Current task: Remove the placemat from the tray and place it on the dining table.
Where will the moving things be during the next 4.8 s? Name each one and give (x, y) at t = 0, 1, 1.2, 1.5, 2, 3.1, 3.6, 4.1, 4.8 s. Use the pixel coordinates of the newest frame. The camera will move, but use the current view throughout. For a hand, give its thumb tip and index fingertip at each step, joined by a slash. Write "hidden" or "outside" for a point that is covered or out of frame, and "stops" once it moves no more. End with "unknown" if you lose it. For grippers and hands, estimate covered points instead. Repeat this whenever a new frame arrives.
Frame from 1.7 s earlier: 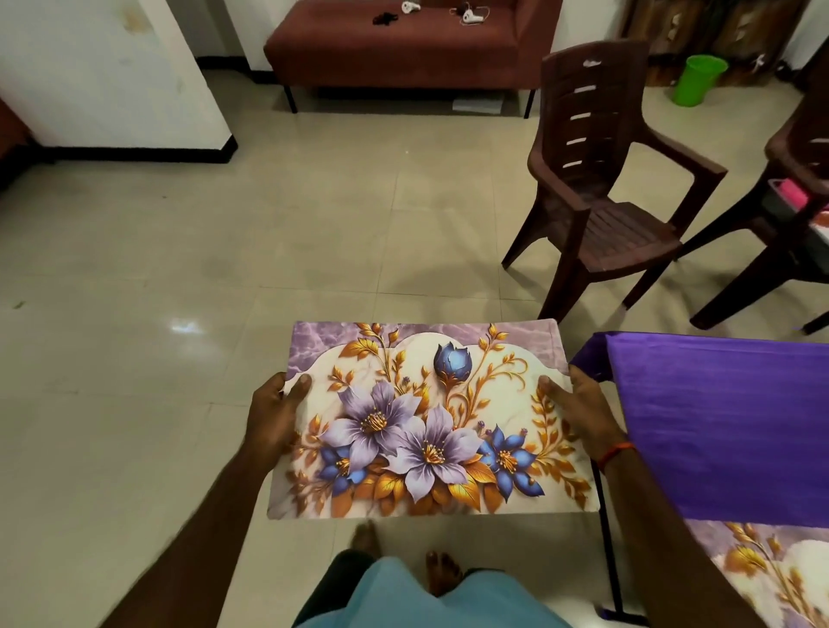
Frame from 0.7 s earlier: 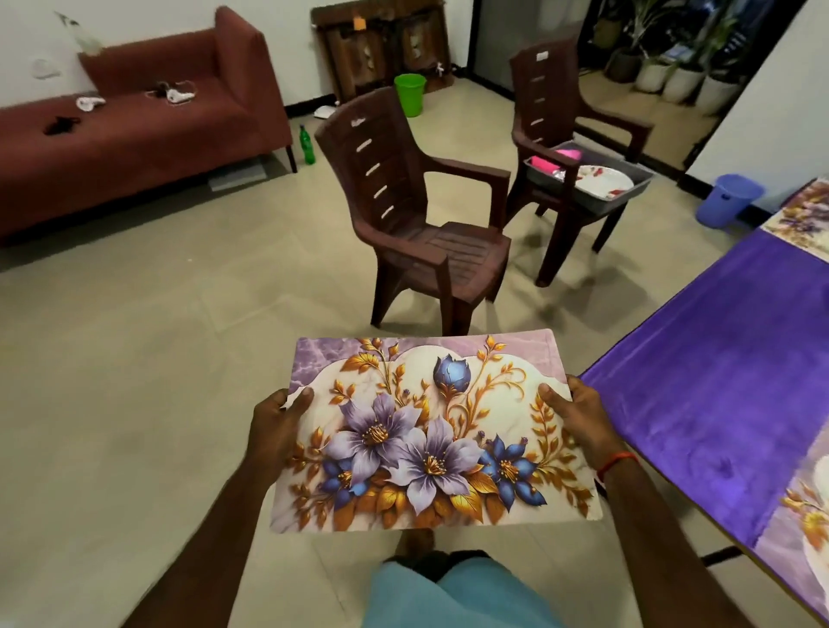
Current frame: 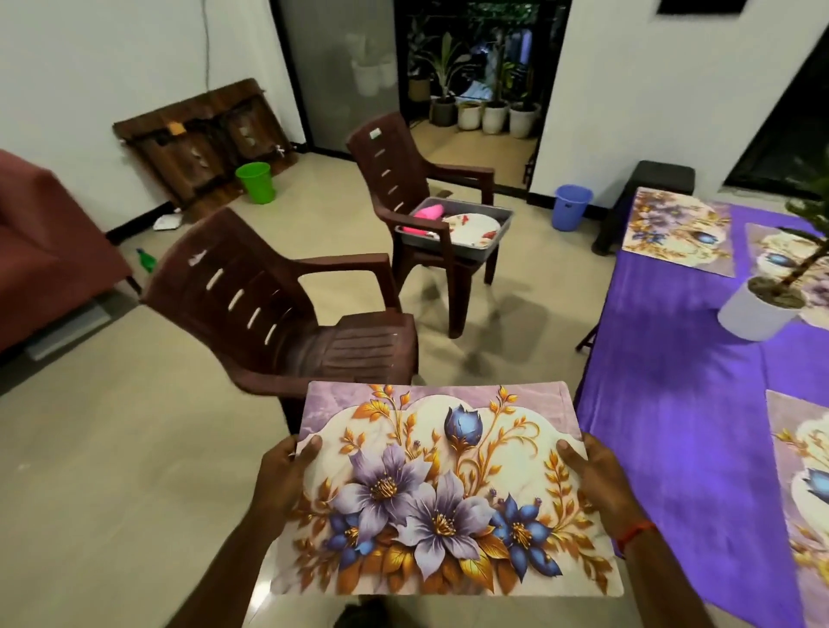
floral placemat: (440, 486) (539, 376) (568, 362) (598, 356) (648, 366) (670, 353) (672, 355) (671, 353) (666, 351)
left hand: (318, 436)/(319, 443) (492, 309)/(488, 315) (526, 295)/(522, 302) (566, 287)/(561, 293) (639, 307)/(633, 307) (599, 321)/(623, 338) (589, 315)/(620, 336) (595, 319)/(624, 336) (627, 326)/(661, 329)
right hand: (560, 441)/(558, 441) (660, 438)/(657, 438) (680, 434)/(679, 436) (697, 442)/(693, 445) (702, 471)/(697, 483) (574, 394)/(640, 399) (579, 394)/(644, 407) (577, 393)/(643, 407) (648, 391)/(669, 405)

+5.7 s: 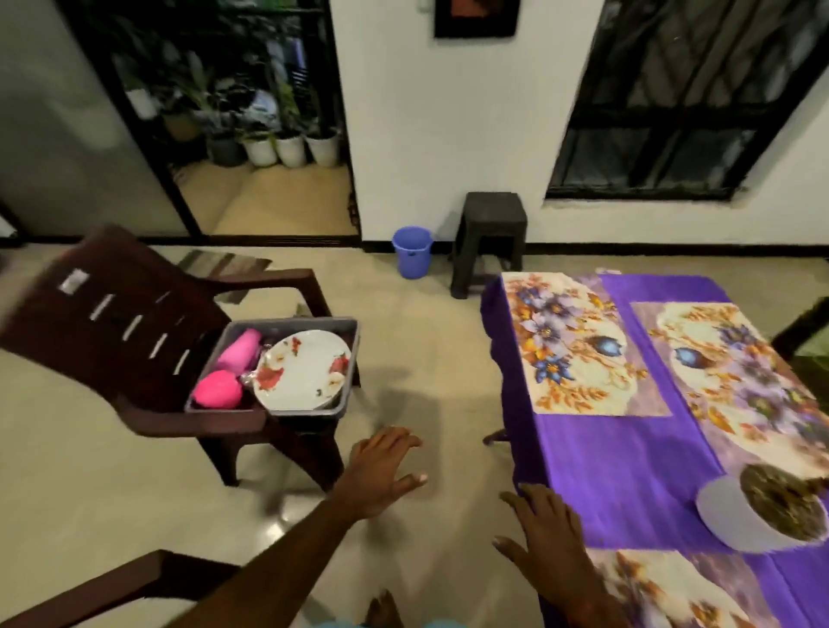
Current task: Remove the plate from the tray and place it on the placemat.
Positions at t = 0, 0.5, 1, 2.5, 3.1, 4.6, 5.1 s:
white plate with roses: (303, 370) (303, 370) (303, 370) (306, 389) (348, 347) (546, 355) (553, 355)
left hand: (427, 474)/(419, 441) (331, 417)/(320, 393) (301, 368)/(286, 355) (272, 376)/(261, 391) (301, 315)/(291, 328) (520, 291)/(515, 290) (528, 291)/(523, 287)
right hand: (498, 552)/(505, 511) (398, 432)/(399, 395) (350, 364)/(347, 340) (330, 346)/(336, 327) (387, 300)/(396, 295) (621, 352)/(628, 355) (622, 346)/(636, 352)

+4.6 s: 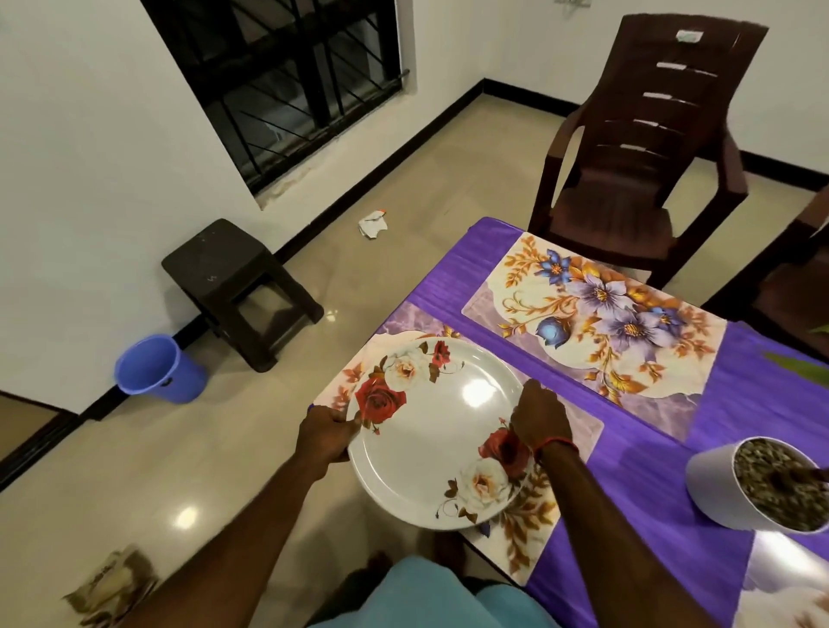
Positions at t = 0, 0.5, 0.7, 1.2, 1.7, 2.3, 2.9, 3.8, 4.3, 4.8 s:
white plate with roses: (440, 433) (446, 413) (445, 412) (444, 413) (389, 392) (225, 353) (225, 297) (300, 173) (348, 125) (421, 104)
left hand: (365, 423)/(358, 426) (371, 407)/(362, 411) (371, 411)/(358, 419) (371, 411)/(359, 415) (321, 382)/(312, 390) (174, 349)/(159, 356) (187, 298)/(175, 307) (274, 173)/(268, 182) (333, 128)/(327, 137) (413, 107)/(403, 112)
right hand: (523, 404)/(527, 396) (513, 390)/(526, 380) (511, 380)/(527, 382) (510, 383)/(530, 383) (467, 362)/(485, 363) (319, 325)/(334, 319) (301, 280)/(315, 275) (359, 181)/(363, 188) (402, 135)/(407, 142) (468, 130)/(463, 131)

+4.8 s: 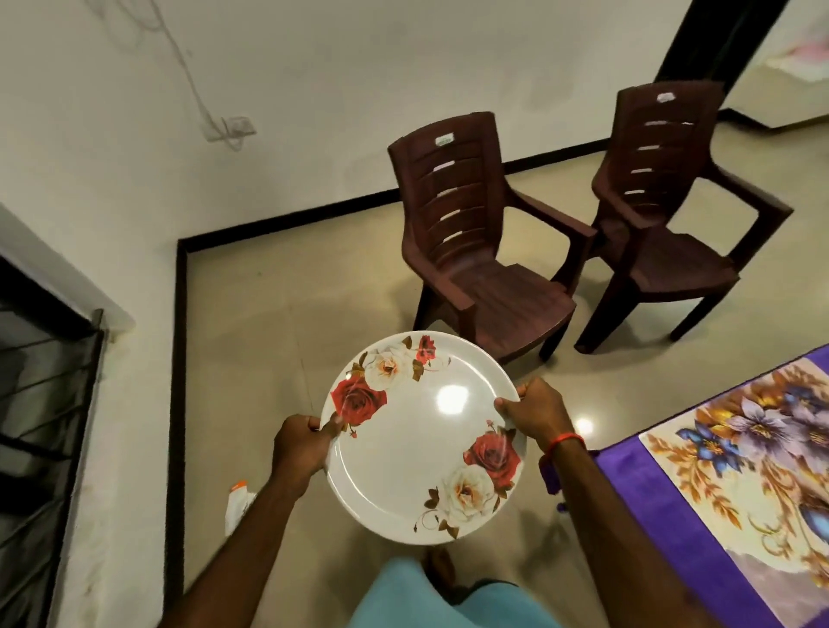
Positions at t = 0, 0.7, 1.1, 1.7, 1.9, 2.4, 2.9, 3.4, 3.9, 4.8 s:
white plate with roses: (424, 436) (506, 337) (555, 316) (642, 334) (663, 346) (731, 392) (775, 431) (779, 455) (790, 464) (815, 455)
left hand: (342, 421)/(337, 441) (453, 298)/(439, 309) (516, 271)/(502, 277) (618, 277)/(600, 279) (645, 287)/(627, 286) (733, 329)/(713, 318) (802, 376)/(793, 366) (818, 408)/(812, 403) (827, 415)/(821, 402) outside
right hand: (498, 402)/(508, 413) (591, 338)/(593, 347) (641, 342)/(635, 353) (733, 378)/(726, 395) (751, 402)/(746, 419) (809, 477)/(795, 491) (819, 529)/(803, 542) (809, 550)/(796, 565) (815, 560)/(801, 571) outside/(828, 560)

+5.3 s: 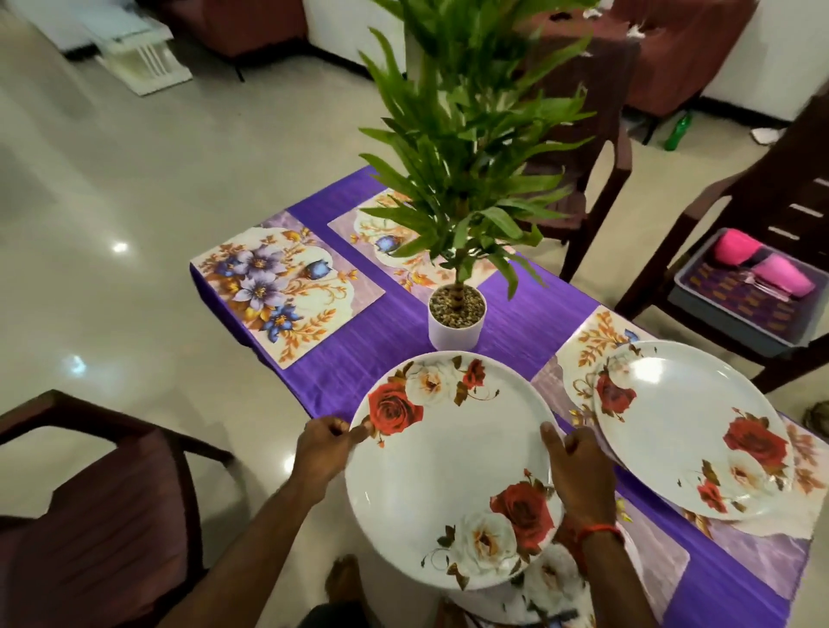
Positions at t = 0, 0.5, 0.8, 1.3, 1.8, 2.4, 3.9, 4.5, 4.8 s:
white plate with roses: (455, 469) (311, 416) (246, 396) (235, 358) (253, 303) (270, 280) (262, 263) (212, 227) (178, 204)
left hand: (371, 425)/(348, 443) (235, 384)/(212, 397) (175, 372)/(149, 388) (171, 339)/(153, 354) (195, 290)/(179, 300) (221, 268)/(208, 274) (212, 244)/(194, 253) (175, 209)/(165, 219) (141, 188)/(135, 199)
right hand: (545, 427)/(556, 449) (390, 380)/(409, 384) (325, 362)/(343, 366) (305, 328)/(316, 336) (316, 279)/(326, 282) (327, 264)/(337, 269) (324, 246)/(331, 250) (268, 205)/(275, 208) (232, 185)/(238, 189)

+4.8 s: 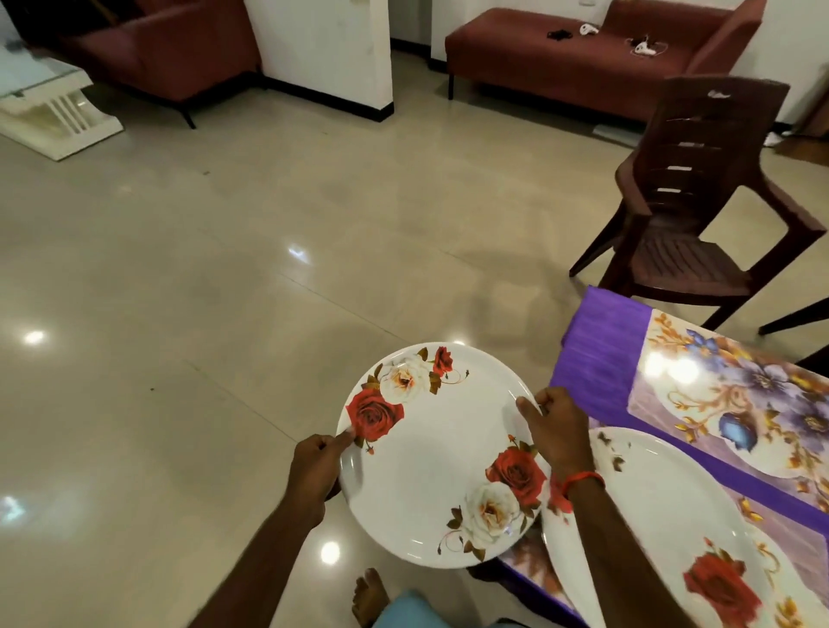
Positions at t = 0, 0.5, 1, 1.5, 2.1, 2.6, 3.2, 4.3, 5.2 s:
white plate with roses: (442, 453) (396, 401) (404, 304) (417, 237) (454, 195) (537, 181) (634, 193) (755, 262) (787, 339)
left hand: (355, 431)/(345, 451) (314, 377)/(306, 394) (340, 273)/(328, 294) (371, 209)/(366, 218) (423, 161)/(417, 172) (518, 145)/(508, 152) (632, 152)/(627, 159) (788, 236)/(778, 236) outside
right hand: (521, 400)/(536, 407) (475, 353)/(487, 360) (473, 273)/(485, 279) (482, 220)/(492, 227) (519, 191)/(522, 199) (604, 187)/(604, 197) (703, 211)/(700, 223) (805, 304)/(787, 302) (794, 383)/(773, 376)

